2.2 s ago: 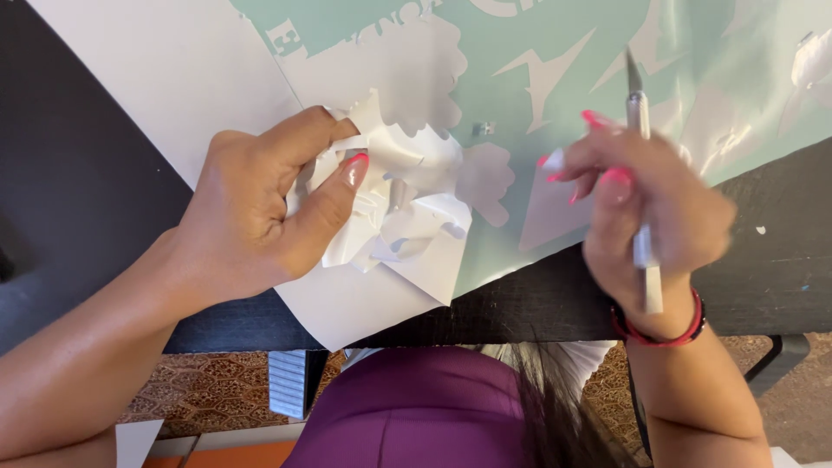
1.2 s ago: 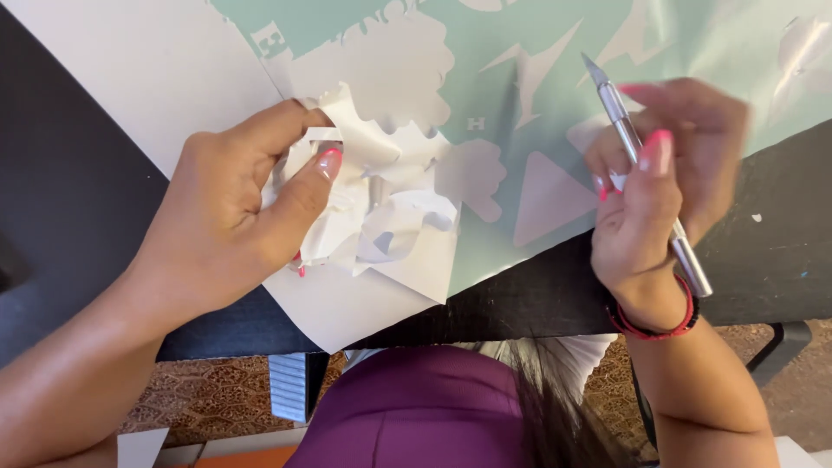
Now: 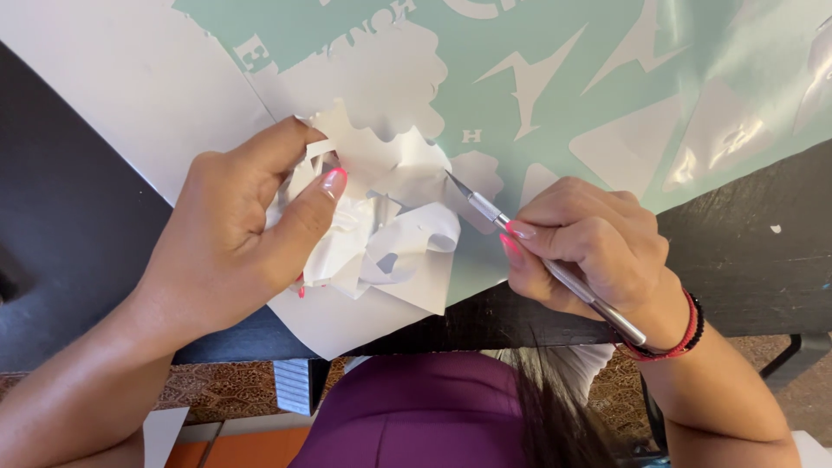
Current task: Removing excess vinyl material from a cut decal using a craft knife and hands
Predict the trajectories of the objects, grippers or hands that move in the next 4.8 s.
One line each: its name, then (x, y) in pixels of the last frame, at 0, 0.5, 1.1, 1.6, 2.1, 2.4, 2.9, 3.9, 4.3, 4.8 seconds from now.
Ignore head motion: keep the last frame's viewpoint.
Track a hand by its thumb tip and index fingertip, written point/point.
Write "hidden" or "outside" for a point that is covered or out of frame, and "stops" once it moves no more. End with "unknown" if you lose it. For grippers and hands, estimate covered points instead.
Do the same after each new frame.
silver craft knife: (545, 256) (541, 255) (546, 243) (544, 239) (545, 237) (546, 236) (544, 235) (573, 228) (565, 228) (563, 226)
crumpled wad of white vinyl: (364, 205) (357, 205) (390, 196) (376, 192) (392, 202) (390, 201) (399, 209) (401, 196) stops
left hand: (334, 177)/(357, 171) (319, 173)/(343, 157) (358, 155)/(392, 140) (348, 164)/(351, 134) (379, 170)/(362, 29) (375, 176)/(351, 50) (404, 228)/(339, 57) (367, 164)/(407, 161) stops
right hand: (512, 232)/(537, 243) (508, 236)/(532, 240) (516, 213)/(542, 226) (515, 207)/(545, 226) (514, 207)/(545, 223) (515, 207)/(546, 223) (513, 209)/(544, 224) (532, 207)/(552, 209) (524, 210)/(544, 208) (523, 201)/(547, 207)

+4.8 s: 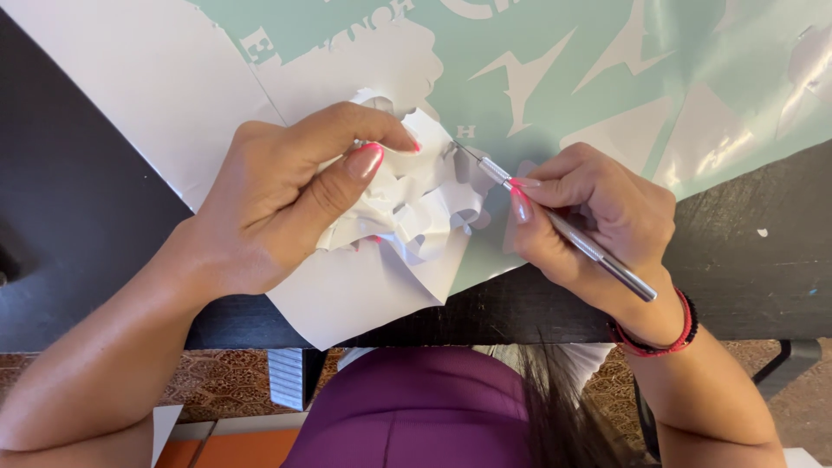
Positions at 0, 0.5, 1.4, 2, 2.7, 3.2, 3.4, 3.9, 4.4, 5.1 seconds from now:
silver craft knife: (554, 220) (551, 220) (542, 224) (542, 221) (545, 220) (544, 220) (549, 233) (502, 240) (504, 240) (541, 229)
crumpled wad of white vinyl: (397, 186) (391, 189) (366, 203) (359, 207) (349, 212) (351, 211) (348, 210) (347, 208) stops
left hand: (366, 155)/(409, 150) (361, 163)/(395, 161) (338, 171)/(381, 173) (335, 170)/(379, 172) (322, 187)/(377, 173) (321, 173)/(369, 176) (320, 172)/(369, 173) (321, 164)/(369, 170) stops
right hand: (516, 195)/(539, 201) (513, 197)/(534, 205) (506, 200)/(530, 209) (510, 199)/(534, 207) (511, 199)/(535, 206) (510, 201)/(536, 208) (523, 208)/(531, 216) (501, 213)/(495, 225) (508, 221)/(498, 229) (515, 209)/(525, 214)

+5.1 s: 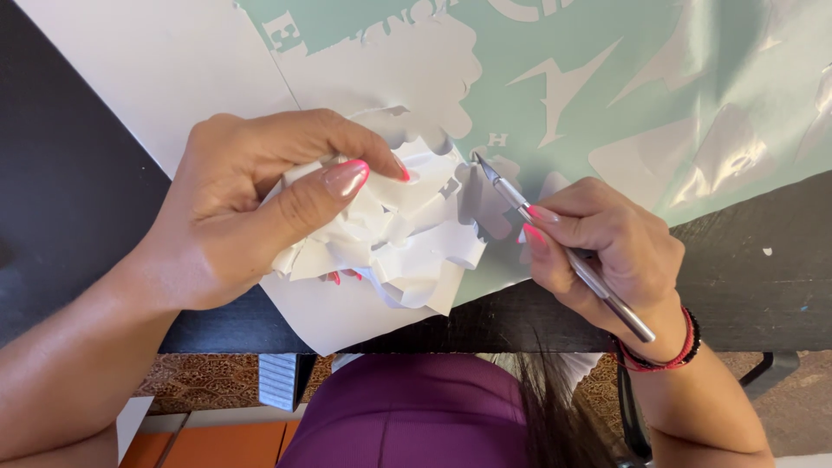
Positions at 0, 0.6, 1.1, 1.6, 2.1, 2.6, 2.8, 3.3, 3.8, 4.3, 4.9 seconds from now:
silver craft knife: (563, 246) (564, 248) (548, 260) (535, 257) (536, 256) (597, 259) (551, 272) (526, 273) (605, 327) (554, 253) (587, 243)
left hand: (356, 172)/(398, 179) (345, 160)/(387, 175) (360, 174)/(404, 176) (360, 171)/(400, 174) (359, 172)/(403, 174) (358, 172)/(397, 177) (359, 170)/(398, 175) (359, 169)/(398, 176) (355, 168)/(392, 178) (359, 169)/(398, 174) (367, 176)/(403, 181)
right hand: (537, 224)/(547, 229) (539, 235)/(553, 237) (525, 233)/(542, 236) (535, 225)/(534, 235) (542, 227)/(533, 237) (583, 236)/(573, 235) (542, 248)/(539, 267) (517, 241)/(520, 258) (577, 297)/(583, 306) (525, 232)/(542, 234) (545, 222)/(560, 221)

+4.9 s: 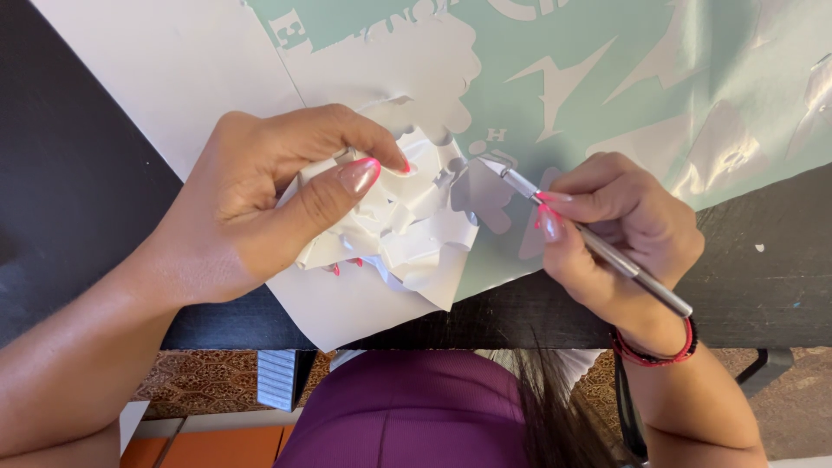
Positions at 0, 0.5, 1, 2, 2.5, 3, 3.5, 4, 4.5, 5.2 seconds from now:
silver craft knife: (582, 235) (568, 229) (570, 230) (564, 236) (584, 236) (684, 216) (550, 299) (525, 275) (604, 265) (601, 217)
crumpled wad of white vinyl: (386, 208) (388, 209) (380, 203) (363, 211) (358, 204) (348, 211) (344, 209) (337, 207) (341, 208) (347, 197)
left hand: (369, 166)/(403, 174) (371, 167)/(405, 174) (356, 159)/(390, 174) (335, 161)/(367, 186) (332, 153)/(368, 175) (338, 164)/(374, 170) (333, 152)/(374, 159) (333, 156)/(374, 160) (335, 154)/(376, 160) (333, 149)/(367, 174)
right hand: (541, 216)/(556, 215) (530, 210)/(543, 207) (532, 209)/(543, 205) (533, 218)/(551, 219) (550, 213)/(563, 215) (679, 184)/(688, 190) (531, 274)/(519, 259) (481, 260)/(464, 256) (582, 235)/(592, 184) (540, 185)/(582, 200)

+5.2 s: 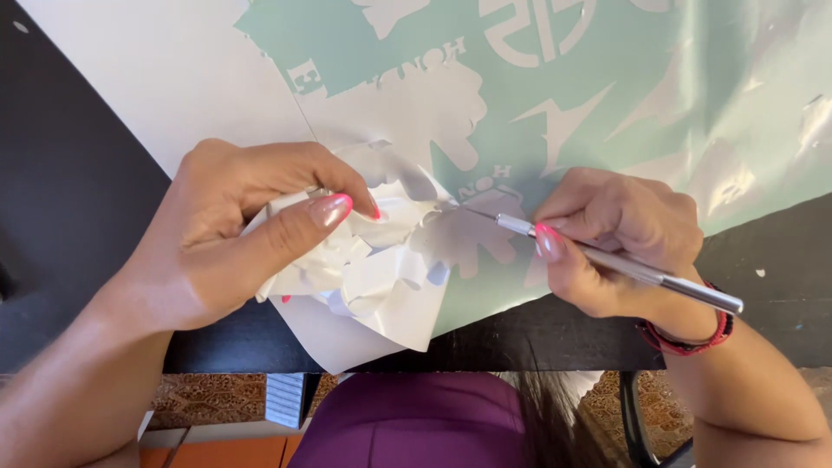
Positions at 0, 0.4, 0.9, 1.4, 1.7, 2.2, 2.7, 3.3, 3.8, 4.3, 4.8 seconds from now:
silver craft knife: (599, 257) (594, 256) (577, 256) (574, 258) (644, 265) (556, 299) (527, 288) (526, 293) (516, 286) (537, 294) hidden
crumpled wad of white vinyl: (356, 242) (357, 240) (358, 254) (387, 297) (383, 277) (380, 262) (373, 261) (370, 259) (364, 252) (348, 246) (362, 245)
left hand: (343, 200)/(374, 217) (341, 201)/(377, 212) (342, 220)/(381, 225) (355, 323)/(397, 286) (345, 264)/(391, 245) (345, 229)/(388, 226) (346, 226)/(388, 222) (348, 227)/(387, 227) (337, 211)/(374, 224) (322, 198)/(360, 209) (335, 195)/(375, 208)
right hand: (540, 225)/(581, 239) (537, 222)/(578, 236) (523, 222)/(562, 236) (522, 228)/(552, 242) (592, 227)/(620, 234) (532, 264)/(543, 272) (516, 264)/(527, 268) (521, 273)/(530, 278) (512, 269)/(518, 270) (522, 262)/(535, 275) unknown

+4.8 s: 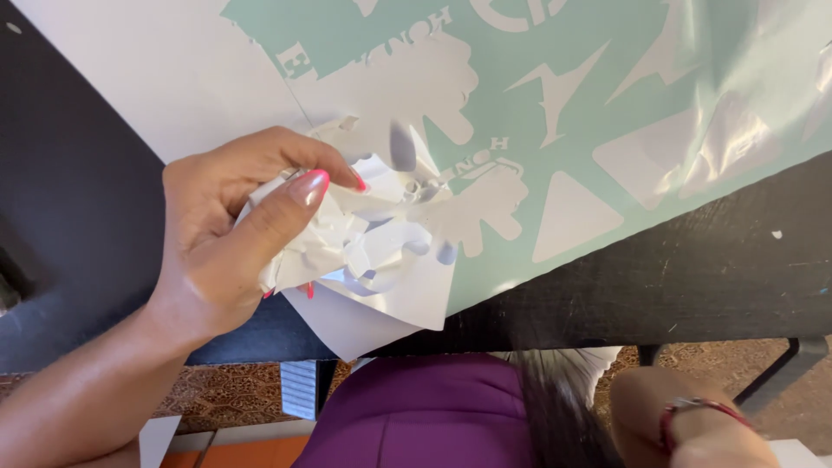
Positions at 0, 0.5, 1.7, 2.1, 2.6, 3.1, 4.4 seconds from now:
silver craft knife: hidden hidden (530, 270) (530, 266) (550, 264) (534, 256) (530, 259)
crumpled wad of white vinyl: (347, 224) (343, 225) (346, 225) (311, 227) (325, 226) (338, 224) (343, 241)
left hand: (315, 173)/(360, 187) (312, 173)/(354, 188) (316, 181)/(358, 191) (267, 166)/(314, 195) (291, 171)/(338, 193) (311, 176)/(359, 186) (309, 210)/(353, 222)

